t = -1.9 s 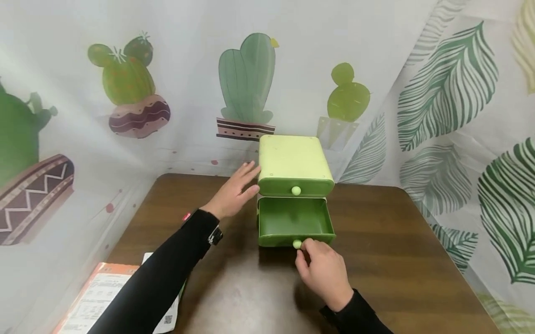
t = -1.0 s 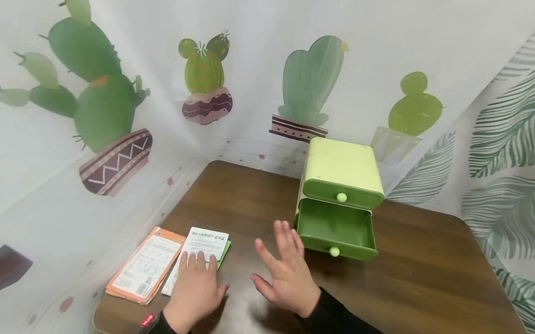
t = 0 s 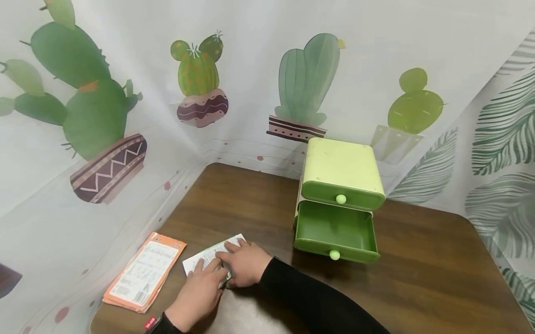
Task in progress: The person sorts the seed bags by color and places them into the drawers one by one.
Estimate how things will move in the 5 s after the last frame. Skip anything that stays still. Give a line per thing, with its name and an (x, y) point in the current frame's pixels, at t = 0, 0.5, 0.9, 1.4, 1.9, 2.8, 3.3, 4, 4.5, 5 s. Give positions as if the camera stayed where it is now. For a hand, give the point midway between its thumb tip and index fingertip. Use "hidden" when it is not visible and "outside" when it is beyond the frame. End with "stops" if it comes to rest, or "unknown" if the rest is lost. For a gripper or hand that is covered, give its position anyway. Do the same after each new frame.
seed bag with green vegetable picture: (216, 257) (258, 270) (290, 280) (310, 293) (311, 295) (313, 303) (313, 297) (318, 293) (320, 276) (348, 258)
green-edged seed bag with magenta picture: hidden hidden hidden (313, 277) (323, 280) (325, 332) stops
left hand: (221, 283) (251, 293) (285, 301) (301, 316) (302, 316) (293, 313) (293, 292) (300, 278) (300, 255) (292, 219)
right hand: (218, 270) (253, 282) (285, 290) (307, 302) (310, 307) (321, 322) (328, 303) (326, 275) (333, 292) (380, 265)

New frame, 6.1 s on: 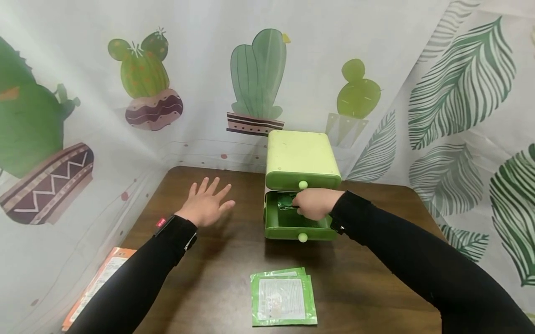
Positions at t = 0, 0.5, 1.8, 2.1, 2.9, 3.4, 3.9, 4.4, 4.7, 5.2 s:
seed bag with green vegetable picture: (288, 203) (286, 206) (298, 211) stops
green-edged seed bag with magenta picture: (282, 299) (282, 299) (282, 299) (282, 299) (283, 293) (276, 284) (283, 278) (286, 274) (286, 263) (296, 237)
right hand: (294, 214) (294, 218) (298, 240) (285, 285) (292, 300) (292, 279) (291, 271) (286, 254) (288, 273) (317, 236)

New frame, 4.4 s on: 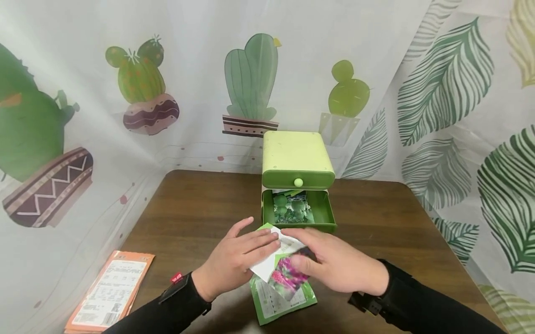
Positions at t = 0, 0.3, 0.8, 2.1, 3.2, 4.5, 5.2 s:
green-edged seed bag with magenta picture: (280, 261) (279, 249) (289, 223) (286, 202) (295, 198) (296, 192) (296, 192)
green-edged seed bag with magenta picture: (283, 302) (283, 302) (283, 302) (283, 302) (283, 302) (283, 281) (283, 279)
left hand: (271, 252) (271, 238) (255, 215) (236, 209) (248, 232) (272, 304) (267, 282)
right hand: (282, 247) (284, 263) (310, 227) (291, 218) (286, 218) (288, 290) (295, 286)

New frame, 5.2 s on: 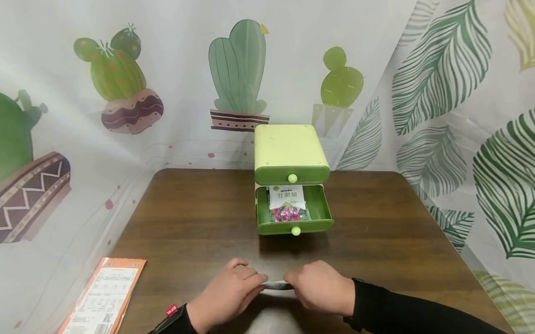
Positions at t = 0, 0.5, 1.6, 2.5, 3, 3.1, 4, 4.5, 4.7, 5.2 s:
green-edged seed bag with magenta picture: (278, 285) (274, 269) (274, 262) (294, 227) (289, 207) (287, 205) (281, 206) stops
left hand: (263, 284) (270, 277) (264, 255) (217, 205) (207, 206) (205, 205) (201, 209) (203, 209) (205, 205) (212, 166)
right hand: (292, 287) (280, 260) (285, 273) (314, 239) (303, 211) (302, 209) (286, 211) (286, 213) (286, 210) (286, 204)

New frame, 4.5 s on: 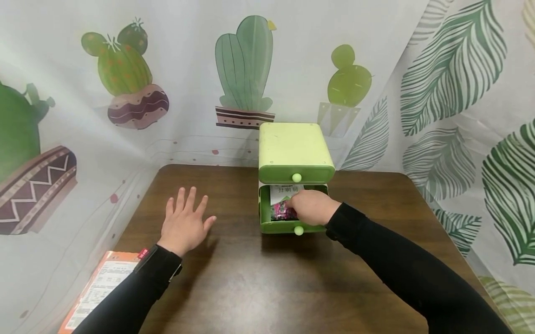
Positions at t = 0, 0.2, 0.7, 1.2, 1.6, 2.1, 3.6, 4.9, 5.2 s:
green middle drawer with round knob: (290, 213) (290, 213) (290, 213) (290, 213) (299, 214) (299, 214) (298, 207) (294, 198) (292, 197)
left hand: (206, 206) (208, 202) (216, 164) (253, 148) (271, 157) stops
right hand: (290, 213) (290, 210) (289, 204) (295, 228) (292, 234) (294, 235) (296, 222) (292, 205) (290, 201)

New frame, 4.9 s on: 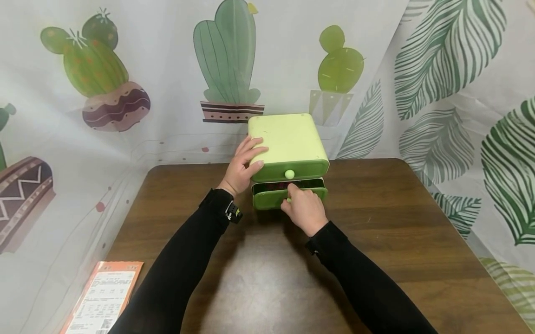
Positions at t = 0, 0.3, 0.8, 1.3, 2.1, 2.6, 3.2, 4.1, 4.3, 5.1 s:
left hand: (261, 155) (261, 155) (262, 155) (262, 154) (262, 155) (253, 169) stops
right hand: (287, 202) (285, 198) (282, 194) (280, 193) (284, 197) (278, 212) (279, 210) (282, 216) (283, 218) (284, 225)

